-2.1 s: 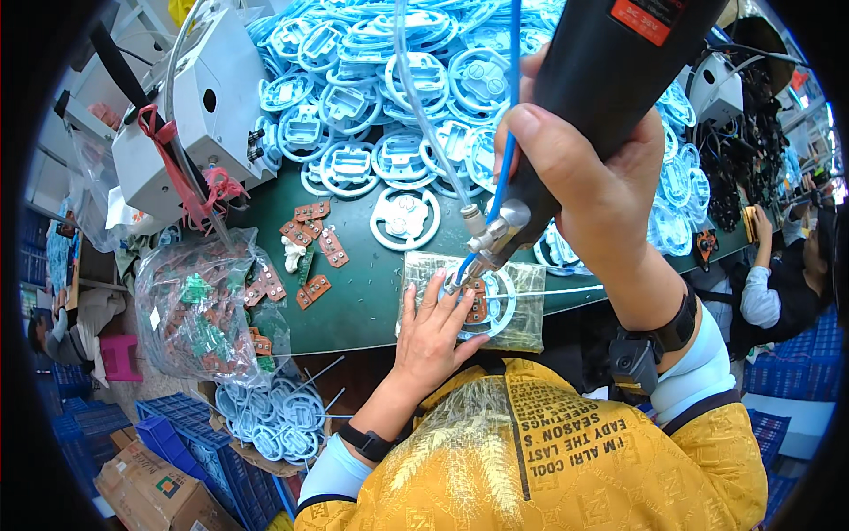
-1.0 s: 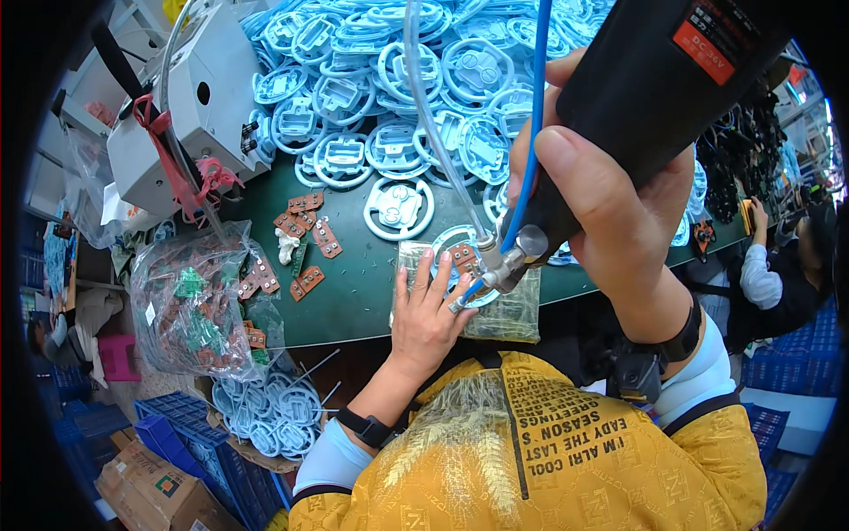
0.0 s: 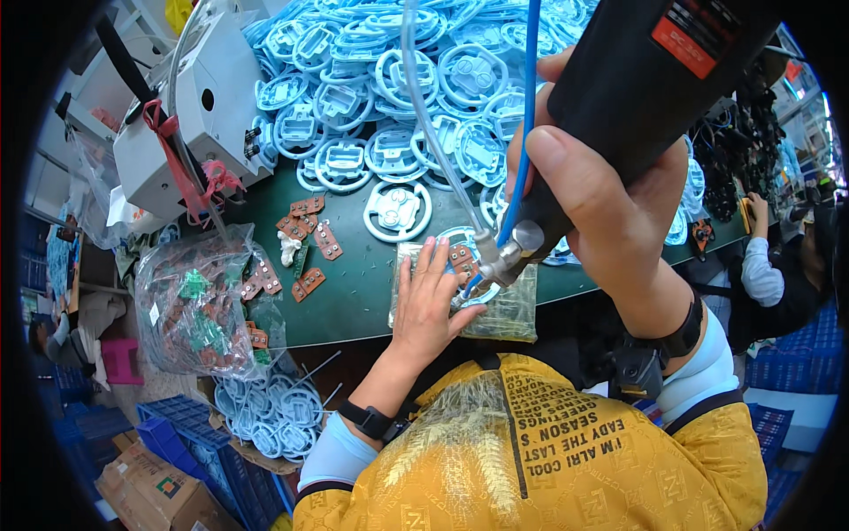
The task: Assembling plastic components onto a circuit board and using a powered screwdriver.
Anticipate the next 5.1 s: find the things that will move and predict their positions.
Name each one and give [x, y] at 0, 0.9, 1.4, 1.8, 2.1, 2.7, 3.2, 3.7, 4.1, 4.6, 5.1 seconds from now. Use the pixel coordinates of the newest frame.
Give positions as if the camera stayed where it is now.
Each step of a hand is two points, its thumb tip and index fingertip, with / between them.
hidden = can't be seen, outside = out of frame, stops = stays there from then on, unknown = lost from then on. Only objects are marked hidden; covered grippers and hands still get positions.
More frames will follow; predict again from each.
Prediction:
black powered screwdriver: [617, 113] [644, 28] [578, 21] stops
blue wheel housing with circuit board and rod: [463, 265] [462, 282] [462, 282] [462, 282] [462, 282] [462, 282] [476, 287] stops
blue steering wheel cover: [398, 210] [398, 210] [411, 207] [376, 190] [400, 223] [451, 275] [471, 264] [463, 277] stops
left hand: [480, 312]/[462, 281] [408, 237]/[379, 224] [387, 208]/[368, 211] [361, 220]/[355, 205] [383, 270]/[390, 241] [425, 301]/[414, 294] [435, 291]/[425, 271] [437, 290]/[436, 269] [438, 295]/[440, 273] [439, 295]/[442, 277] [445, 291]/[443, 277]
right hand: [550, 144]/[542, 48] [594, 30]/[611, 2] [494, 246]/[494, 216] [459, 248]/[458, 207] [442, 256]/[439, 190] [491, 261]/[482, 234] [493, 238]/[486, 224] [485, 324]/[458, 243] [478, 330]/[456, 250] [477, 330]/[455, 252] [472, 329]/[448, 257]

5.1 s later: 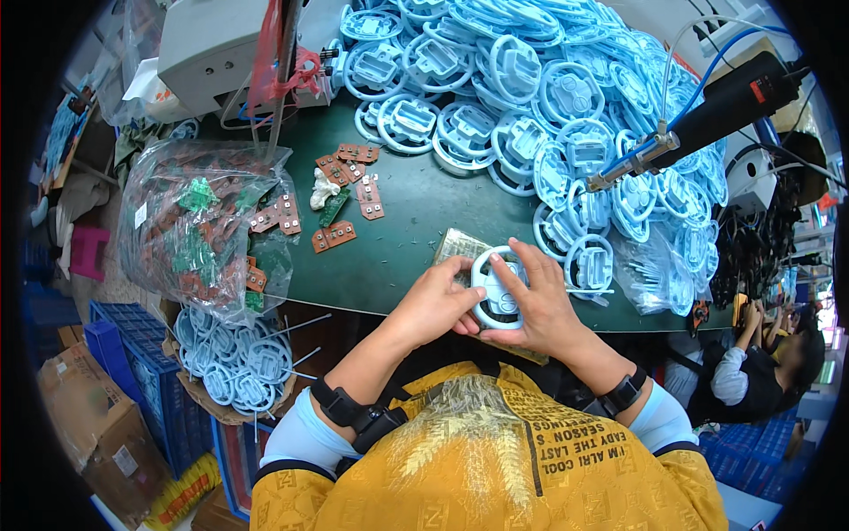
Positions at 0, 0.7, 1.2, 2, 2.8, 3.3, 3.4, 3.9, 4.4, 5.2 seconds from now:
black powered screwdriver: [714, 115] [697, 78] [785, 139] [780, 215] [696, 142] [676, 142] [674, 125] [655, 146] [691, 152] [672, 134]
blue wheel housing with circuit board and rod: [500, 293] [474, 277] [477, 269] [500, 278] [496, 293] [498, 292] [495, 291] [492, 295] [494, 290] [493, 285]
blue steering wheel cover: [501, 287] [466, 280] [470, 270] [497, 282] [495, 296] [496, 295] [494, 295] [490, 299] [492, 293] [491, 289]
left hand: [479, 290]/[476, 274] [447, 278]/[451, 262] [438, 273]/[452, 258] [449, 270]/[445, 265] [478, 332]/[476, 261] [480, 331]/[475, 259] [478, 329]/[474, 259] [478, 333]/[468, 266] [475, 326]/[472, 255] [499, 320]/[497, 262]
right hand: [488, 335]/[495, 259] [625, 128]/[657, 96] [703, 140]/[712, 93] [761, 182]/[768, 146] [629, 133]/[652, 97] [606, 131]/[644, 94] [613, 129]/[651, 95] [575, 152]/[631, 97] [650, 146]/[677, 97] [663, 175]/[698, 144]

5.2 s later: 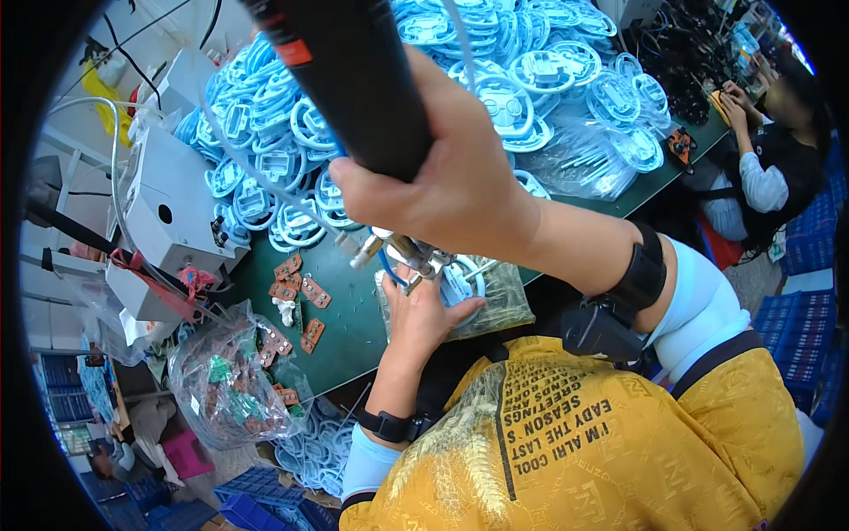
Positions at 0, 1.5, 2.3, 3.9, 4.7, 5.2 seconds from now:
black powered screwdriver: [361, 100] [344, 219] [467, 85] [399, 25] stops
blue wheel housing with circuit board and rod: [455, 283] hidden [431, 284] [406, 298] [350, 424] [329, 426]
blue steering wheel cover: [455, 287] hidden [431, 288] [406, 293] [353, 421] [333, 420]
left hand: [476, 308]/[443, 263] [466, 317]/[432, 283] [462, 299]/[437, 257] [416, 322]/[386, 297] [358, 438]/[345, 415] [335, 433]/[324, 434]
right hand: [336, 173]/[349, 98] [306, 290]/[289, 235] [376, 108]/[375, 19] [430, 312]/[441, 285] [445, 295]/[455, 283] [443, 300]/[453, 289]

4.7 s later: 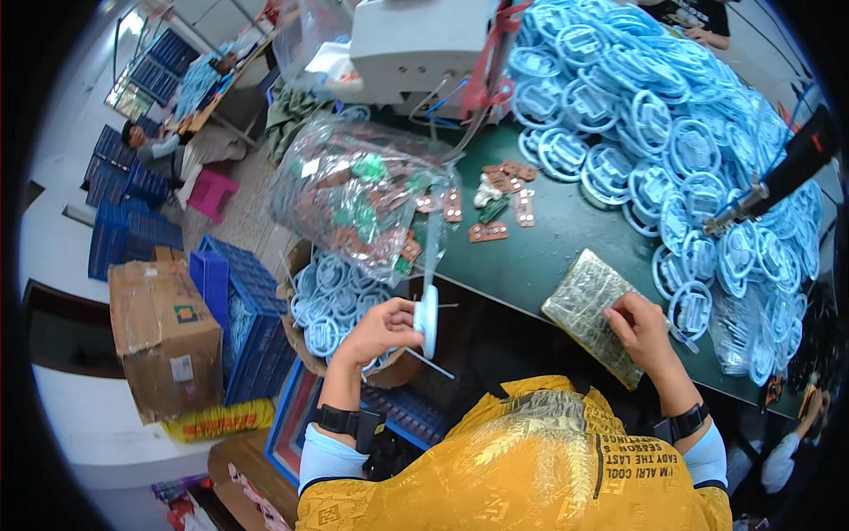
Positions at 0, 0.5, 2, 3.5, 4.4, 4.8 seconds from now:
blue wheel housing with circuit board and rod: [426, 321] [417, 306] hidden hidden hidden hidden
left hand: [423, 338]/[428, 310] [422, 317]/[402, 307] [406, 322]/[378, 294] [409, 355]/[392, 337] [395, 347]/[397, 343] [395, 346]/[397, 343]

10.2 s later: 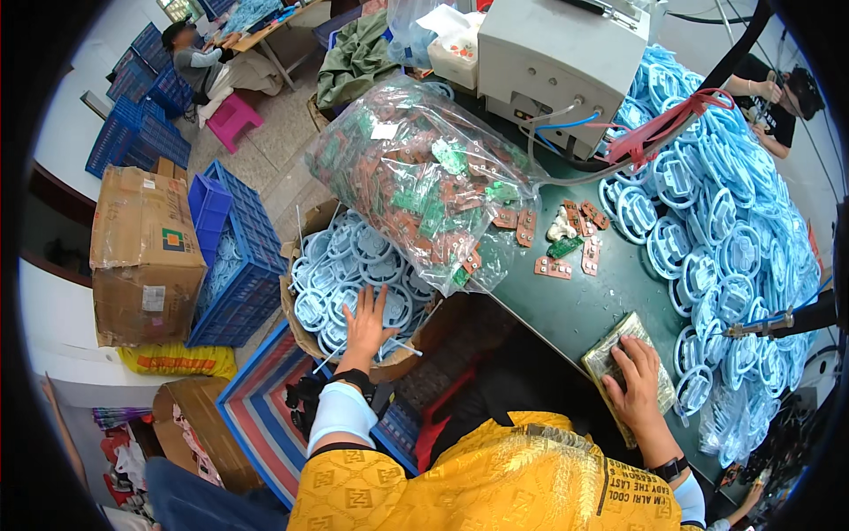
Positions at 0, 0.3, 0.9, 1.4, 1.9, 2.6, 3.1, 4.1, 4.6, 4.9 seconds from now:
blue steering wheel housing: [670, 246] [670, 246] [670, 246] [670, 246] [670, 246] [670, 246] [670, 246] [672, 215] [654, 383] [660, 376]
blue steering wheel cover: hidden hidden hidden hidden hidden hidden [662, 261] [660, 212] [657, 347] [665, 317]
left hand: [395, 337]/[386, 291] [383, 347]/[368, 307] [364, 336]/[354, 339] [374, 352]/[366, 352] [390, 344]/[371, 355] [407, 337]/[394, 336] [416, 341]/[404, 340] [499, 274]/[503, 263] [545, 278]/[560, 265] [541, 272]/[547, 260]

